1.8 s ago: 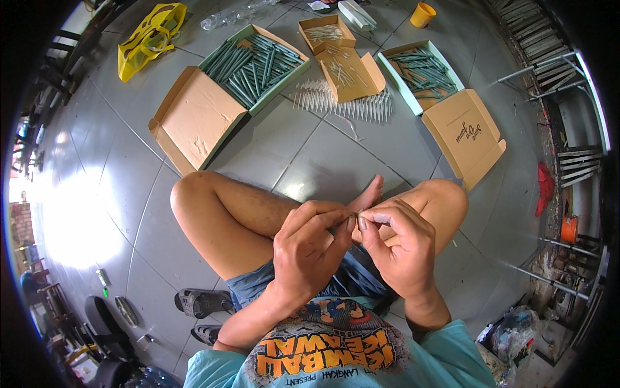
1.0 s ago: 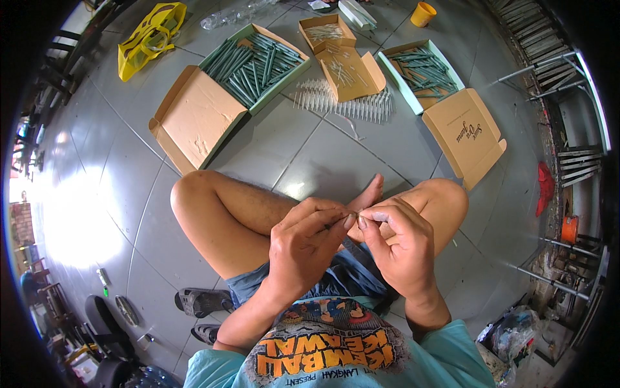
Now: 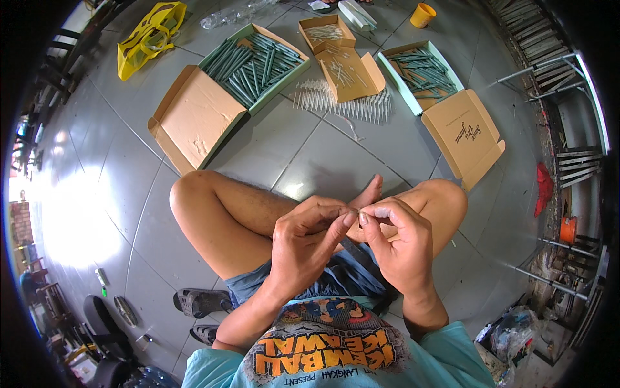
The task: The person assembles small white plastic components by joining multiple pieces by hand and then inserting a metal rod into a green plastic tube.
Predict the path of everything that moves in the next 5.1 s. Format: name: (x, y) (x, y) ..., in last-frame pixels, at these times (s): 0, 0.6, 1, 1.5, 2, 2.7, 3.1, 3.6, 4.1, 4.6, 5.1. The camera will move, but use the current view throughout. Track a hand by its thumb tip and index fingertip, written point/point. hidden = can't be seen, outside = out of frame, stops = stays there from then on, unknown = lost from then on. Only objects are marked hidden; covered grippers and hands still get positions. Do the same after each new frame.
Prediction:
left hand: (350, 217)/(349, 214) (344, 216)/(341, 209) (345, 215)/(342, 214) (345, 217)/(342, 212) (342, 217)/(339, 209) (345, 216)/(341, 213) stops

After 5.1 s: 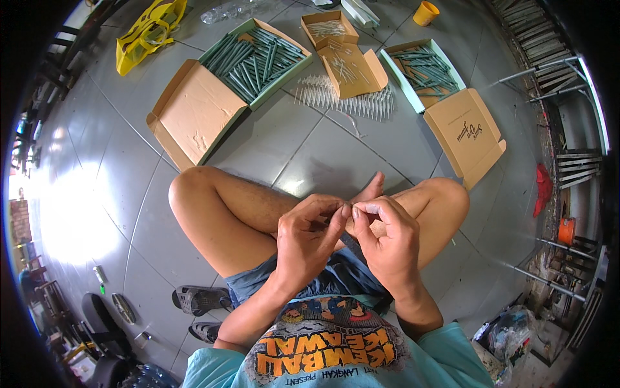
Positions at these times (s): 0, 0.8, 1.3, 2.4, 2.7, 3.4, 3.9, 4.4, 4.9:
clear plastic sleeve with white pieces: (351, 205) (350, 203) (348, 201) (345, 198) (345, 198) (341, 195) (335, 192) stops
left hand: (346, 210)/(344, 208) (339, 206)/(343, 205) (334, 203)/(341, 204) (326, 198)/(338, 203) (324, 196)/(336, 203) (314, 191)/(329, 197) (300, 189)/(314, 192) (296, 188)/(310, 191) (293, 188)/(309, 192)
right hand: (357, 214)/(363, 210) (362, 210)/(364, 210) (363, 209)/(364, 206) (369, 206)/(368, 204) (369, 206)/(368, 204) (373, 203)/(372, 201) (381, 198)/(378, 199) stops

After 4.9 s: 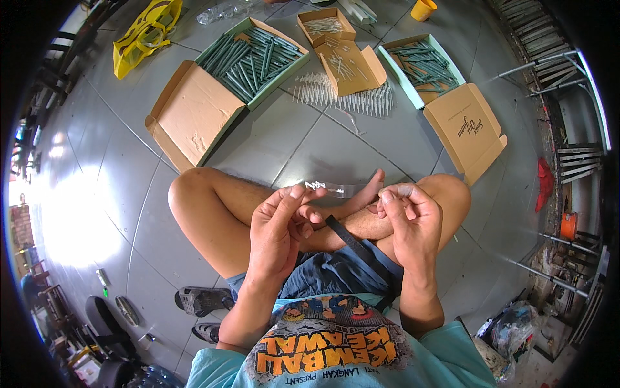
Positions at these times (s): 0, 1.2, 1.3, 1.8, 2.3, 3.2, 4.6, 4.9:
left hand: (291, 188)/(308, 192) (288, 188)/(304, 193) (288, 188)/(304, 193) (285, 187)/(300, 191) (281, 187)/(296, 190) (277, 187)/(292, 188) (307, 199)/(322, 197) (307, 201)/(320, 198)
right hand: (385, 196)/(381, 195) (389, 194)/(386, 194) (390, 194)/(387, 194) (392, 191)/(389, 191) (395, 189)/(392, 192) (398, 188)/(395, 190) (374, 201)/(372, 197) (370, 202)/(368, 198)

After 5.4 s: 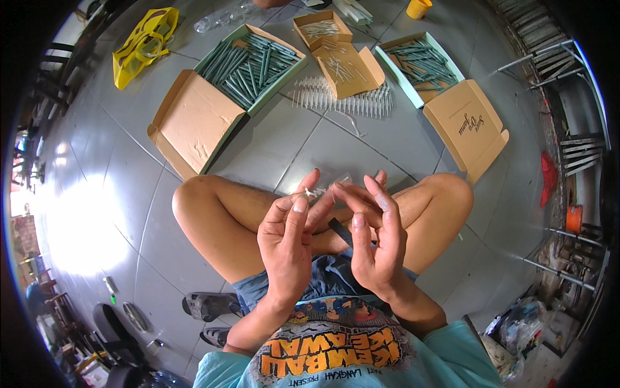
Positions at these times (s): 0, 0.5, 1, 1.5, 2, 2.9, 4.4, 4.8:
clear plastic sleeve with white pieces: (325, 189) (320, 187) (307, 208) (302, 203) (294, 209) (281, 217) (273, 227) (266, 232)
left hand: (295, 203)/(313, 199) (280, 199)/(298, 195) (273, 205)/(291, 205) (271, 203)/(283, 201) (253, 210)/(266, 205) (248, 218)/(261, 214) (231, 221)/(245, 217) (217, 220)/(231, 220)
right hand: (358, 215)/(365, 180) (364, 195)/(373, 165) (331, 216)/(321, 218) (332, 213)/(322, 220) (334, 218)/(322, 222) (347, 218)/(327, 203) (310, 237)/(298, 243) (320, 239)/(301, 237)

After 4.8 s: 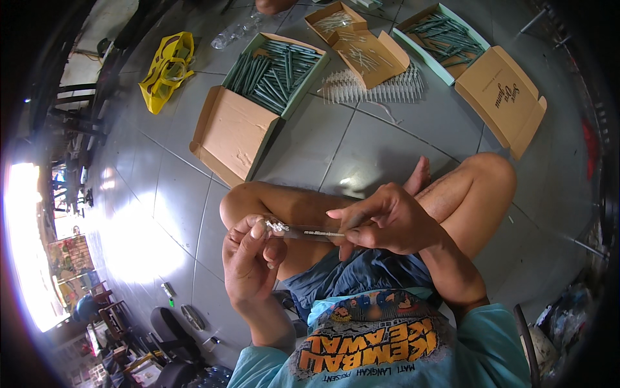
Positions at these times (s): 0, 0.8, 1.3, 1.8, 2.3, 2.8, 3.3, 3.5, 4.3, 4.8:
clear plastic sleeve with white pieces: (299, 232) (295, 197) (302, 203) (300, 202) (296, 202) (291, 199) stops
left hand: (253, 225)/(266, 224) (268, 210)/(277, 203) (288, 214)/(292, 207) (276, 214)/(288, 208) (264, 213)/(276, 207) (257, 213)/(270, 202) (254, 214)/(266, 201) (253, 214)/(265, 201) stops
right hand: (353, 235)/(335, 234) (317, 248)/(332, 195) (314, 214)/(325, 202) (330, 204)/(332, 202) (342, 199)/(340, 200) (351, 189)/(348, 188) (359, 186)/(356, 183) (363, 184)/(360, 181) (381, 175)/(374, 180) (383, 175)/(379, 173)

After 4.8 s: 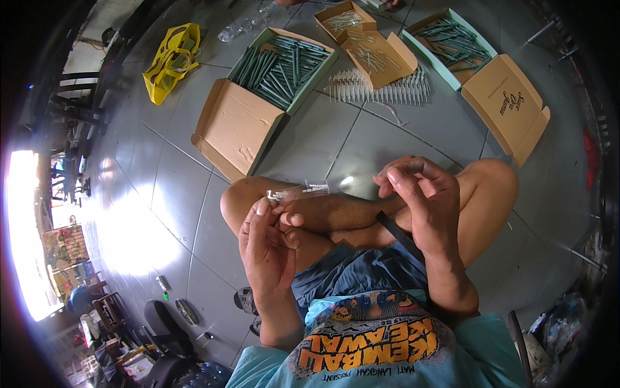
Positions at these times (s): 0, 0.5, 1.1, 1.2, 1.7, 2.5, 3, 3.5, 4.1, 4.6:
clear plastic sleeve with white pieces: (298, 192) (298, 192) (298, 191) (298, 191) (297, 190) (297, 190) (311, 187) (323, 183) (335, 198) (335, 206)
left hand: (254, 211)/(265, 194) (253, 212)/(263, 194) (246, 212)/(264, 200) (246, 211)/(263, 199) (244, 211)/(261, 199) (244, 212)/(260, 200) (261, 214)/(277, 205) (275, 212)/(295, 193) (297, 221)/(312, 204) (301, 221)/(315, 211)
right hand: (392, 175)/(387, 173) (396, 172)/(391, 172) (400, 170)/(394, 170) (401, 169)/(395, 170) (403, 168)/(397, 166) (406, 166)/(401, 166) (408, 165)/(396, 170) (420, 163)/(403, 173) (405, 187)/(377, 182) (386, 205)/(378, 202)

